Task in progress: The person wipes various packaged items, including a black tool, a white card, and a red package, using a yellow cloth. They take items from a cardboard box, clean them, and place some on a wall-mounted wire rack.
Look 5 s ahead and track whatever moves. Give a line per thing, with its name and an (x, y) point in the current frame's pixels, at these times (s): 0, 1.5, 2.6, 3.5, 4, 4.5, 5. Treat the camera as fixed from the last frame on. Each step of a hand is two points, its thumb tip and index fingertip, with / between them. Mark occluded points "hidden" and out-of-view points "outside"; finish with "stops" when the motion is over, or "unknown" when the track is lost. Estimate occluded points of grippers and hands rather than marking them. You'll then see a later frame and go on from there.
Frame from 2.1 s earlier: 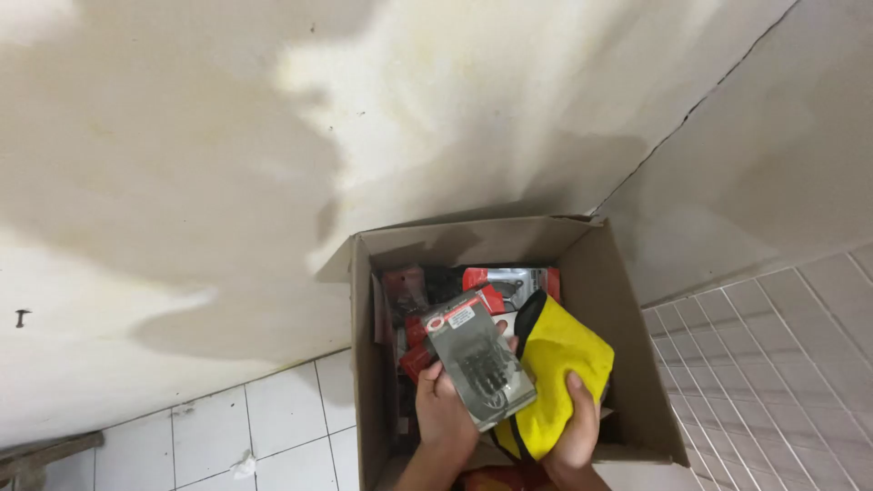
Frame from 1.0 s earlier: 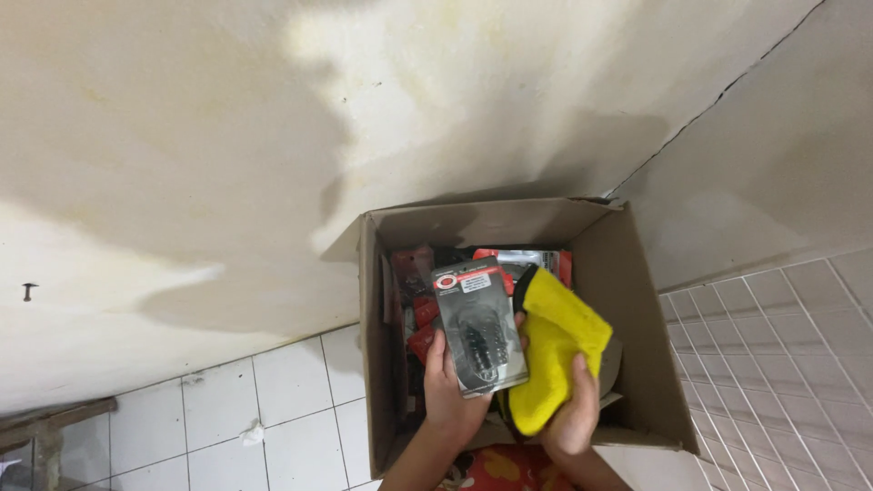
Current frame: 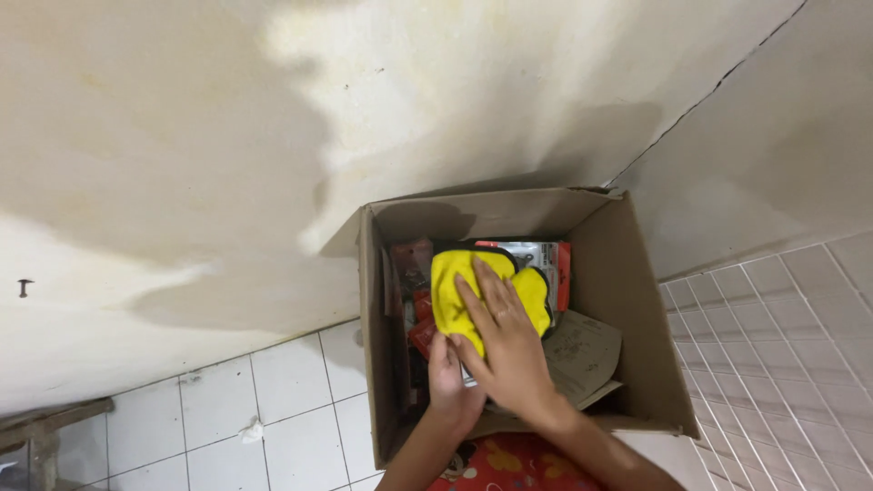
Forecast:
grey blister pack with black part and white back: (469, 323) (472, 327) (470, 313) (453, 311) (469, 313) (445, 312) (462, 307)
yellow cloth with black trim: (484, 295) (495, 299) (488, 319) (509, 364) (514, 333) (513, 359) (509, 384)
left hand: (444, 324)/(468, 293) (447, 326)/(478, 302) (444, 330)/(473, 305) (416, 326)/(451, 298) (444, 326)/(475, 302) (414, 327)/(448, 303) (428, 325)/(478, 295)
right hand: (454, 336)/(461, 278) (482, 342)/(481, 284) (464, 364)/(453, 318) (520, 385)/(506, 346) (505, 351)/(499, 301) (506, 385)/(499, 340) (486, 414)/(465, 366)

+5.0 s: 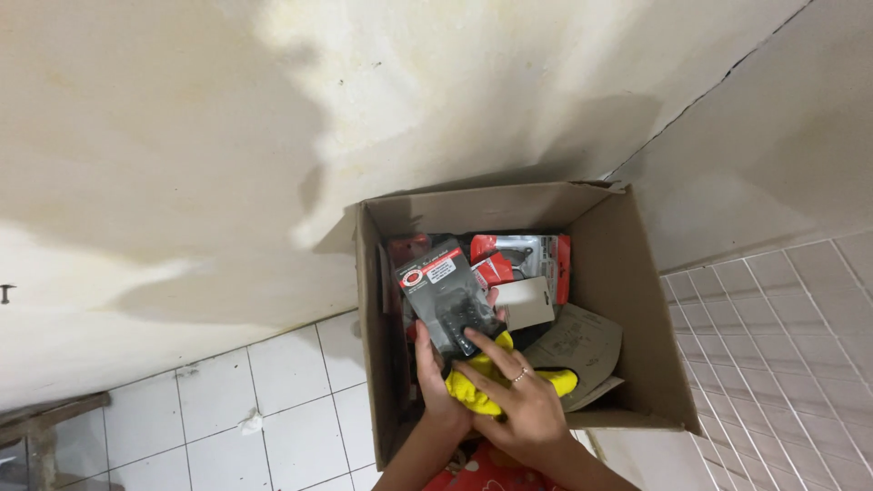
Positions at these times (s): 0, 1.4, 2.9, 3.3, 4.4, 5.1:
grey blister pack with black part and white back: (452, 304) (458, 316) (464, 315) (465, 315) (473, 320) (482, 326)
yellow cloth with black trim: (499, 382) (527, 378) (534, 381) (523, 391) (508, 327) (515, 316)
left hand: (417, 322)/(468, 292) (420, 324)/(460, 291) (428, 320)/(464, 291) (430, 319)/(479, 293) (445, 326)/(471, 306) (456, 331)/(482, 312)
right hand: (476, 412)/(455, 364) (519, 399)/(500, 360) (519, 396)/(504, 358) (506, 407)/(492, 376) (491, 326)/(493, 283) (493, 312)/(499, 263)

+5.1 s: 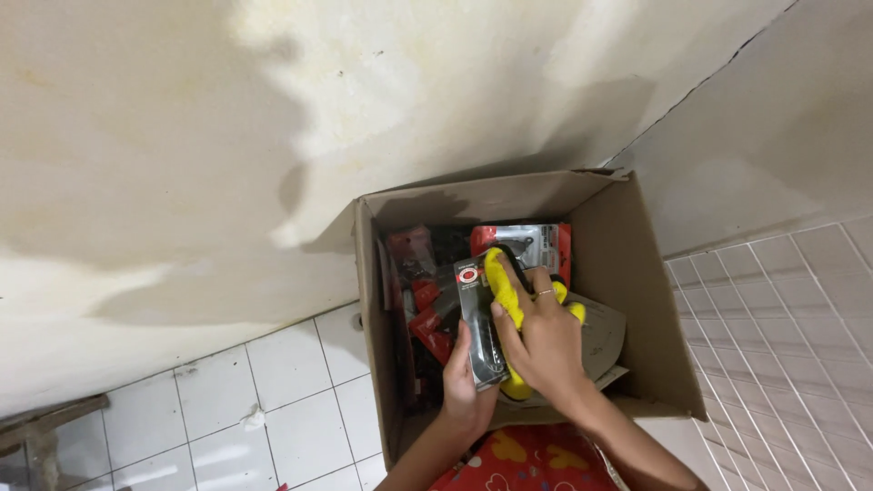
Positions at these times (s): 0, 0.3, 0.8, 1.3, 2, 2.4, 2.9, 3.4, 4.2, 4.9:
grey blister pack with black part and white back: (486, 321) (490, 315) (486, 320) (468, 308) (490, 317) (466, 319) (462, 328) (466, 320) (469, 323) (461, 325)
yellow cloth with black trim: (520, 311) (512, 302) (516, 293) (532, 339) (530, 381) (525, 375) (525, 376) (517, 367) (515, 367) (526, 340)
left hand: (459, 326)/(485, 305) (456, 326)/(484, 309) (454, 324)/(485, 304) (488, 343)/(466, 308) (451, 323)/(472, 301) (439, 333)/(479, 292) (430, 325)/(474, 290) (443, 321)/(476, 288) (450, 325)/(487, 298) (446, 329)/(464, 307)
right hand: (497, 307)/(503, 256) (487, 313)/(483, 272) (487, 297)/(489, 250) (520, 349)/(523, 330) (533, 363)/(524, 359) (496, 404)/(485, 374) (495, 412)/(479, 364) (485, 397)/(470, 355) (487, 394)/(478, 344) (514, 341)/(514, 297)

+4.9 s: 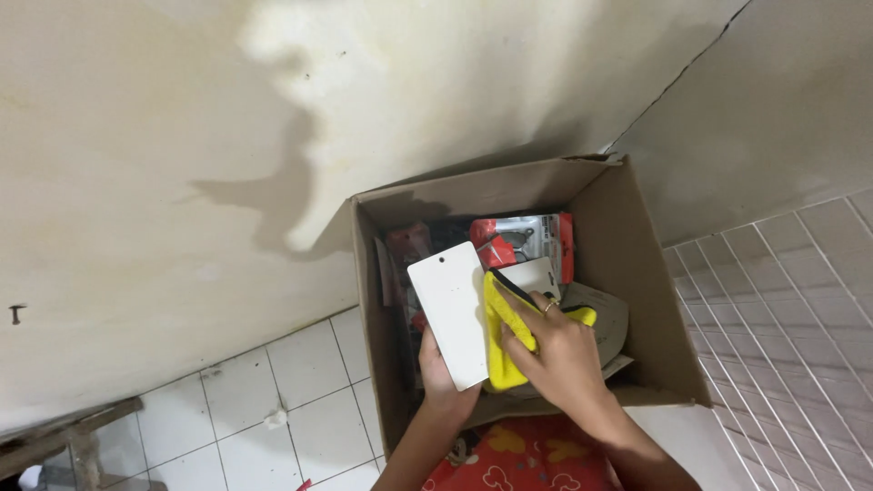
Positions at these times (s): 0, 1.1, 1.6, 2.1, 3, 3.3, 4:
yellow cloth with black trim: (518, 327) (495, 328) (495, 347) (472, 361) (502, 328) (496, 328) (510, 346)
right hand: (506, 329)/(505, 285) (468, 345)/(466, 290) (484, 369)/(470, 331) (464, 381)/(447, 343) (452, 335)/(451, 283) (464, 299)/(464, 253) (443, 330)/(422, 319)

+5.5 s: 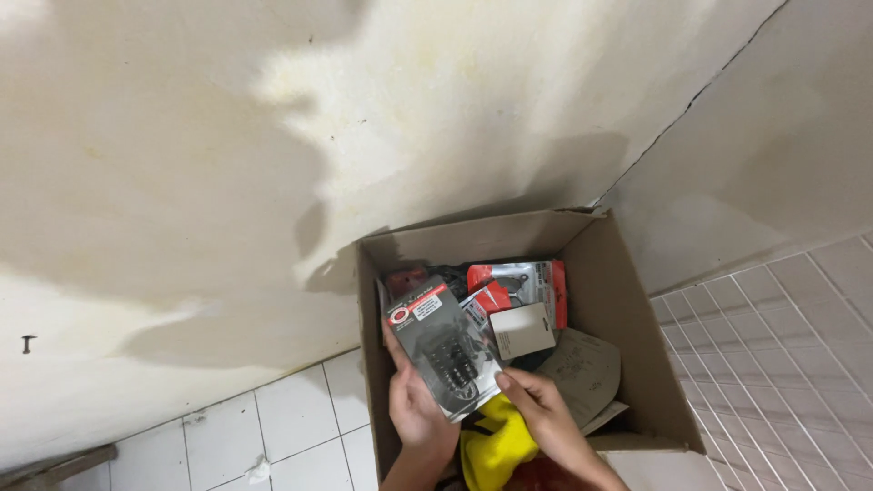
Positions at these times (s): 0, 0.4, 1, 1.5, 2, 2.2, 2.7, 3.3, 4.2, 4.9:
grey blister pack with black part and white back: (446, 348) (439, 341) (448, 338) (462, 334) (467, 347) (481, 350) (486, 351) (493, 355) (493, 360) (491, 351)
yellow cloth with black trim: (498, 442) (495, 450) (519, 409) (499, 388) (500, 383) (504, 395) (507, 377) (516, 379) (530, 376) (527, 374)
left hand: (413, 362)/(393, 315) (398, 342)/(434, 306) (411, 347)/(454, 317) (430, 334)/(466, 318) (447, 340)/(481, 323) (450, 342)/(477, 325) (449, 346)/(467, 321) (458, 345)/(482, 330) (459, 343)/(479, 320) (455, 337)/(481, 331)
right hand: (500, 380)/(479, 386) (493, 444)/(491, 415) (471, 426)/(462, 403) (455, 355)/(448, 320) (477, 318)/(471, 279) (481, 349)/(462, 328) (474, 354)/(472, 329) (490, 339)/(469, 316) (494, 309)/(489, 287) (484, 325)/(468, 314)

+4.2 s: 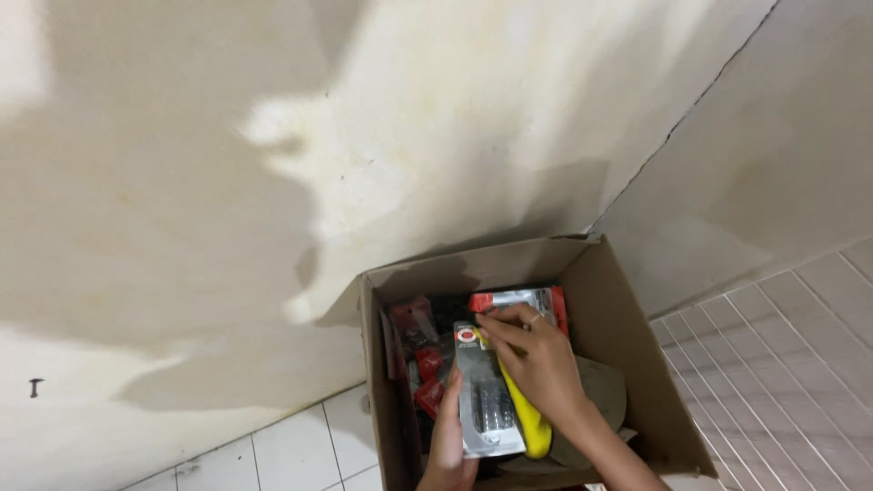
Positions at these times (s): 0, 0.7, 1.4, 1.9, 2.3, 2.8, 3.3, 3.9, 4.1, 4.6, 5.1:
grey blister pack with black part and white back: (490, 389) (487, 380) (479, 381) (480, 383) (457, 374) (456, 368) (467, 369) (448, 371) (454, 370) (446, 381) (440, 399)
yellow cloth with black trim: (525, 402) (523, 400) (523, 391) (523, 402) (520, 410) (504, 406) (491, 427) (502, 434) (507, 444) (507, 460) (500, 456)
left hand: (455, 374)/(473, 350) (452, 368)/(477, 361) (441, 374)/(466, 355) (444, 376)/(471, 358) (423, 373)/(452, 355) (416, 369)/(462, 342) (438, 374)/(468, 352) (413, 377)/(443, 355) (419, 379)/(446, 357) (403, 382)/(419, 337) (401, 390)/(430, 346)
right hand: (487, 338)/(481, 316) (479, 354)/(462, 344) (498, 361)/(482, 343) (482, 355)/(475, 335) (493, 384)/(483, 360) (456, 438)/(448, 419) (464, 359)/(462, 343) (503, 400)/(508, 378) (513, 404)/(514, 387) (514, 429)/(515, 411) (493, 425)/(492, 413)

